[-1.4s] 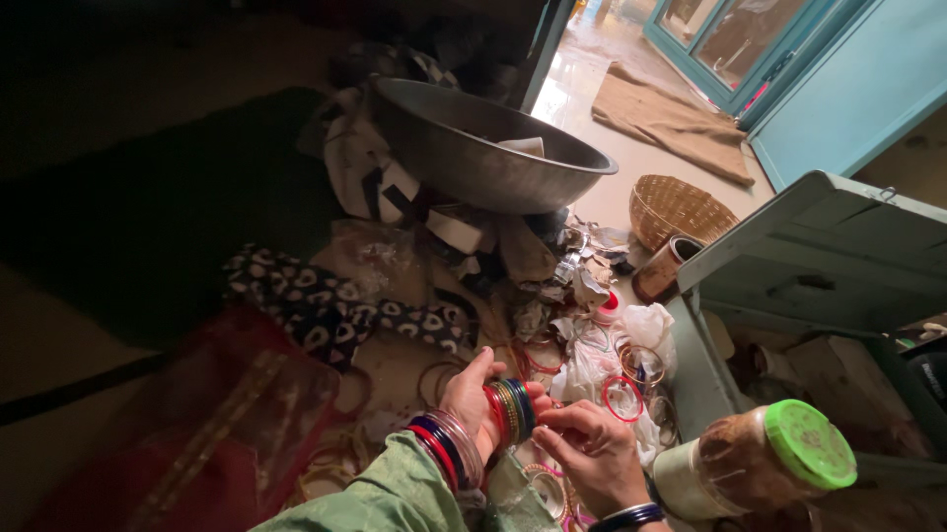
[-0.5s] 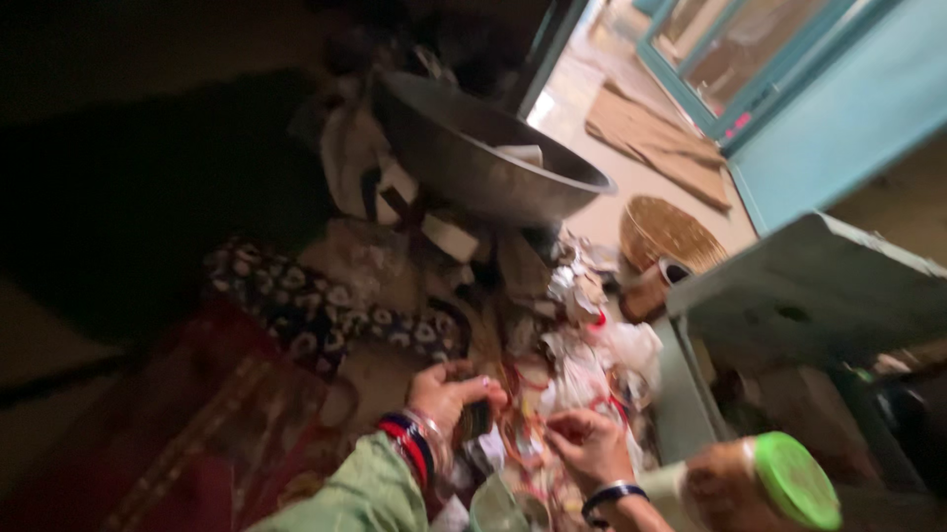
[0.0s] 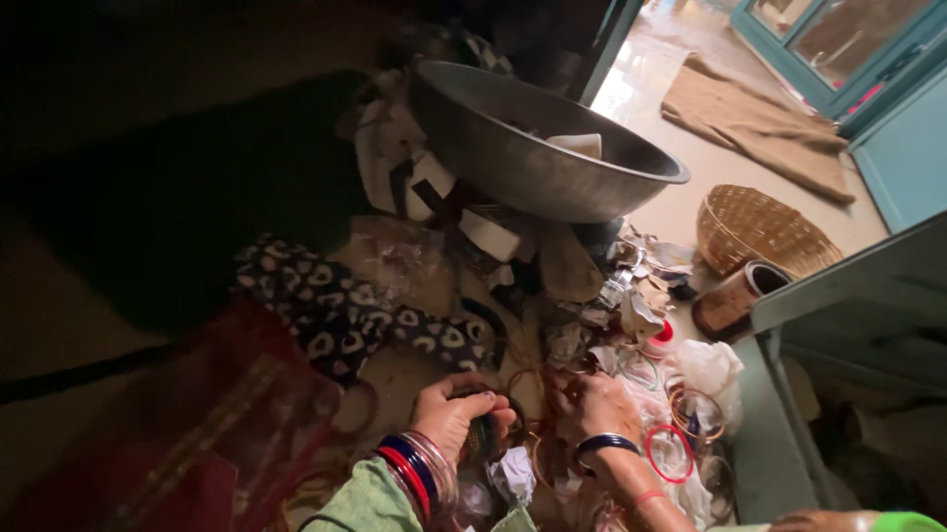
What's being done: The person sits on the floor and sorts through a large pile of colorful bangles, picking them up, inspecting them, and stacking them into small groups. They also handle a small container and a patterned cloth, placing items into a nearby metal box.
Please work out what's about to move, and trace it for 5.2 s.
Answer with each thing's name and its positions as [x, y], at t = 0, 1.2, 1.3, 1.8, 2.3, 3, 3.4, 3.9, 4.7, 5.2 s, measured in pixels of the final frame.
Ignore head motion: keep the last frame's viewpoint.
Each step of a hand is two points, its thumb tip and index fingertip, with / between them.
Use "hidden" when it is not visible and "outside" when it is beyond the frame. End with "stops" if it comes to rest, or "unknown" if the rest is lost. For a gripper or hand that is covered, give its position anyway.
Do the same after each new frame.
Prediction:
stack of multicolored bangles: [479, 426] [495, 431] [495, 429] [478, 441] [467, 445] [472, 445] [488, 459] [613, 439] outside outside
thin red-orange bangles: hidden hidden hidden hidden hidden [583, 464] [579, 460] [716, 438] outside outside
left hand: [490, 392]/[487, 384] [516, 415]/[497, 387] [512, 416]/[492, 386] [495, 417]/[478, 396] [484, 421]/[468, 400] [491, 418]/[475, 394] [489, 402]/[489, 398] [636, 416]/[615, 383] outside outside
right hand: [560, 385]/[565, 376] [539, 475]/[541, 457] [550, 491]/[552, 455] [574, 516]/[583, 492] [564, 501]/[561, 483] [604, 472]/[599, 476] [604, 482]/[604, 477] [701, 482]/[718, 476] outside outside

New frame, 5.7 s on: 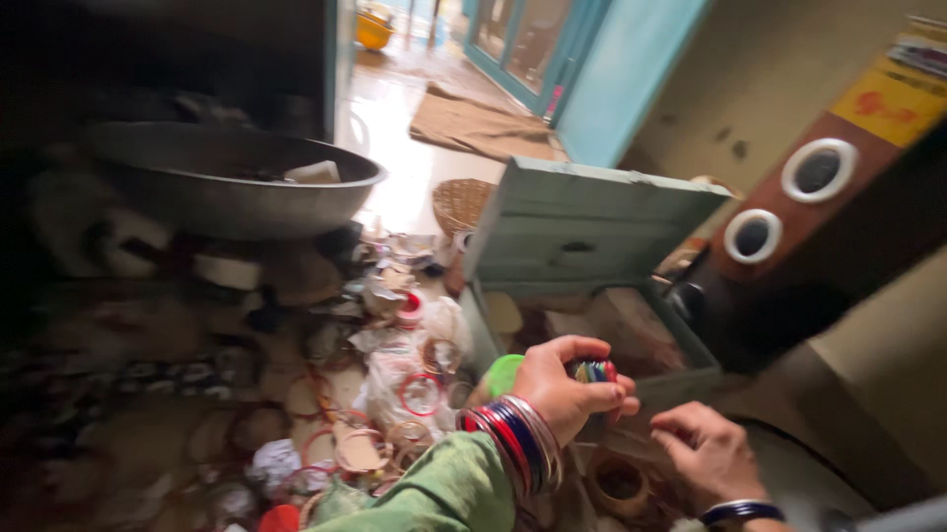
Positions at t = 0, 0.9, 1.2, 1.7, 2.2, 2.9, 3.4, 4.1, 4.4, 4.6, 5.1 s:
stack of multicolored bangles: [590, 374] [253, 363] [244, 389] [241, 395] [239, 401] [238, 412] [248, 408] [268, 423] hidden hidden hidden
left hand: [622, 391]/[612, 350] [274, 357]/[267, 332] [263, 380]/[255, 359] [258, 385]/[253, 369] [254, 394]/[248, 375] [253, 405]/[249, 391] [268, 404]/[264, 385] [272, 418]/[260, 405] unknown
right hand: [655, 430]/[661, 422] [379, 376]/[377, 365] [386, 382]/[388, 347] [362, 346]/[359, 332] [347, 376]/[350, 355] [345, 329]/[347, 322] [369, 356]/[349, 351] [381, 331]/[378, 324] [367, 327]/[366, 310] [347, 325]/[354, 313] [355, 362]/[358, 351]

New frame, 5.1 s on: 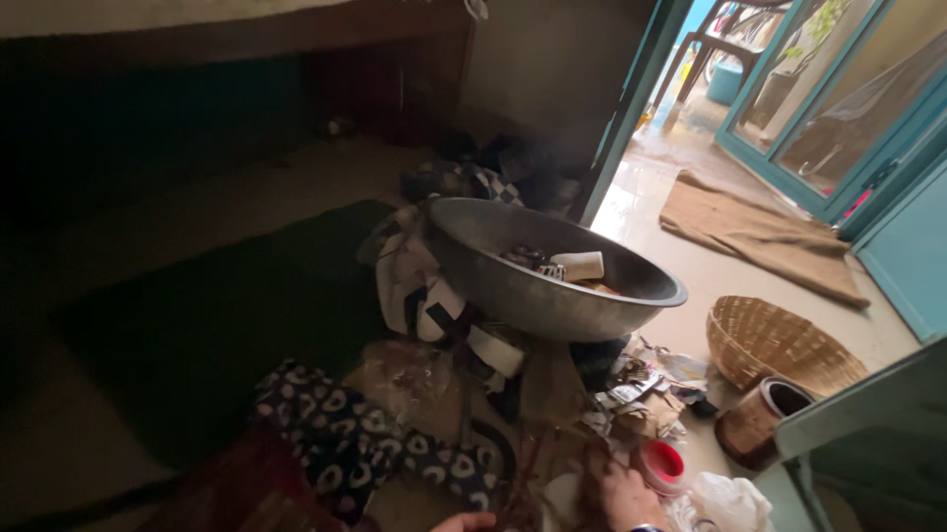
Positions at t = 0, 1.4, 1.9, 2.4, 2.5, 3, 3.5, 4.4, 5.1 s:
left hand: outside/[481, 509] outside outside/[538, 516] outside/[509, 527] outside/[508, 528] [516, 525]/[519, 526] [524, 518]/[532, 522] outside/[523, 511] outside/[466, 521]
right hand: [593, 490]/[594, 475] outside outside outside outside outside outside outside outside

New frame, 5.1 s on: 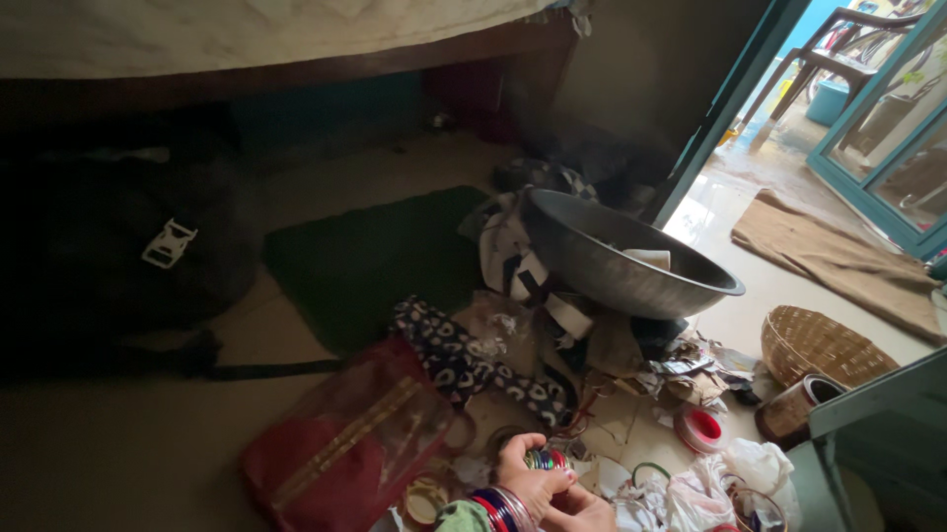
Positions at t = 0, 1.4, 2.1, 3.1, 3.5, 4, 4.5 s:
stack of multicolored bangles: [549, 465] [526, 454] [405, 403] hidden hidden hidden hidden
red zippered pouch: [352, 440] [338, 425] [361, 413] [348, 413] [348, 423] [401, 378] hidden
left hand: [572, 473]/[543, 437] [419, 447]/[417, 394] [360, 366]/[359, 362] [411, 433]/[396, 382] [412, 487]/[404, 412] [435, 435]/[441, 400] [525, 424]/[535, 399]
right hand: [539, 507]/[539, 488] [524, 456]/[529, 453] [395, 438]/[394, 429] [389, 442]/[392, 406] [478, 459]/[474, 444] [503, 459]/[502, 450] [574, 444]/[577, 431]

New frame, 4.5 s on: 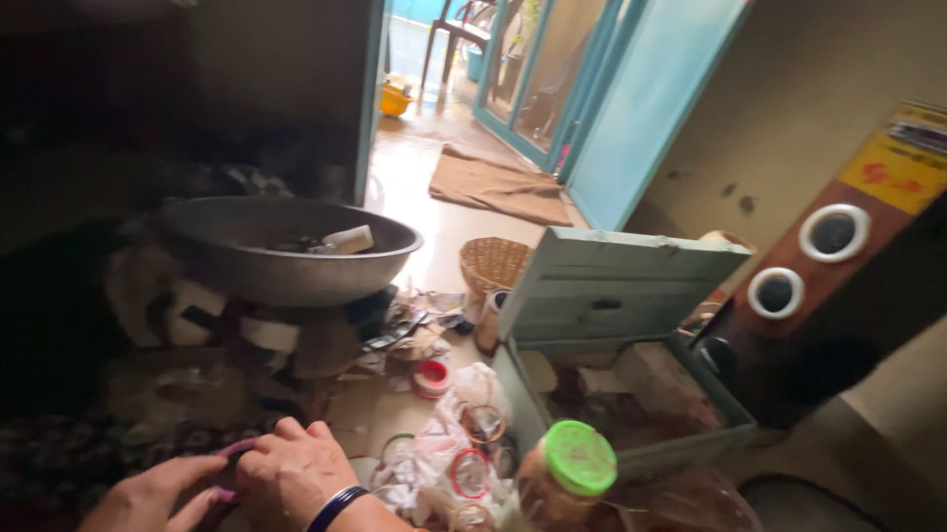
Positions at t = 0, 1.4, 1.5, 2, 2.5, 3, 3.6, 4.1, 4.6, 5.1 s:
bunch of pink bangles: hidden [621, 418] [621, 418] [621, 418] [618, 425] [649, 409] [753, 524] outside hidden hidden
left hand: [214, 494]/[222, 458] [616, 402]/[599, 394] [610, 403]/[593, 392] [592, 398]/[579, 385] [584, 404]/[568, 400] [591, 399]/[578, 387] [719, 498]/[707, 479] outside/[707, 531] [672, 452]/[668, 443] [540, 510]/[533, 412]
right hand: [248, 499]/[250, 481] [637, 405]/[634, 400] [634, 403]/[632, 399] [624, 408]/[628, 409] [610, 413]/[626, 423] [664, 403]/[667, 395] outside/[758, 496] outside outside outside/[638, 443]

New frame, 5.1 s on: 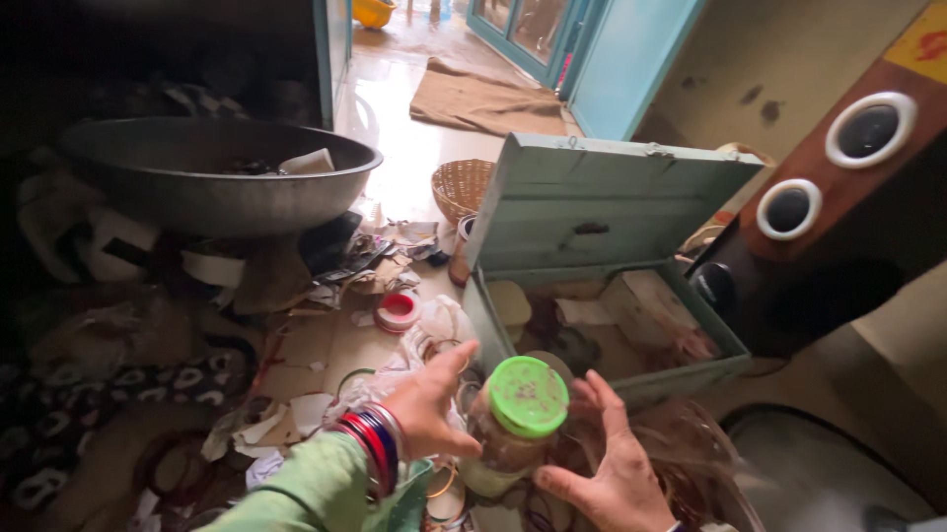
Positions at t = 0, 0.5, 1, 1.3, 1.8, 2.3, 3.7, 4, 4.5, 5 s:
plastic jar with green lid: [513, 424] [515, 417] [460, 411] [460, 411] [460, 411] [460, 411] hidden hidden hidden [120, 268]
navy heart-patterned cloth: [96, 402] [96, 402] [96, 402] [96, 402] [64, 339] [557, 315] [426, 272] [451, 265] [377, 267] [491, 201]
left hand: [472, 445]/[473, 340] [486, 456]/[476, 377] [276, 464]/[259, 391] [95, 444]/[86, 420] [15, 265]/[39, 289] [451, 327]/[460, 328] [381, 322]/[394, 271] [357, 288]/[369, 244] [309, 276]/[342, 236] [163, 303]/[279, 260]
right hand: [542, 475]/[591, 372] [526, 434]/[559, 365] [401, 415]/[385, 398] [357, 443]/[329, 420] [248, 438]/[296, 330] [493, 364]/[510, 306] [444, 225]/[447, 212] [479, 258]/[480, 244] [414, 231]/[410, 209] [574, 92]/[564, 45]

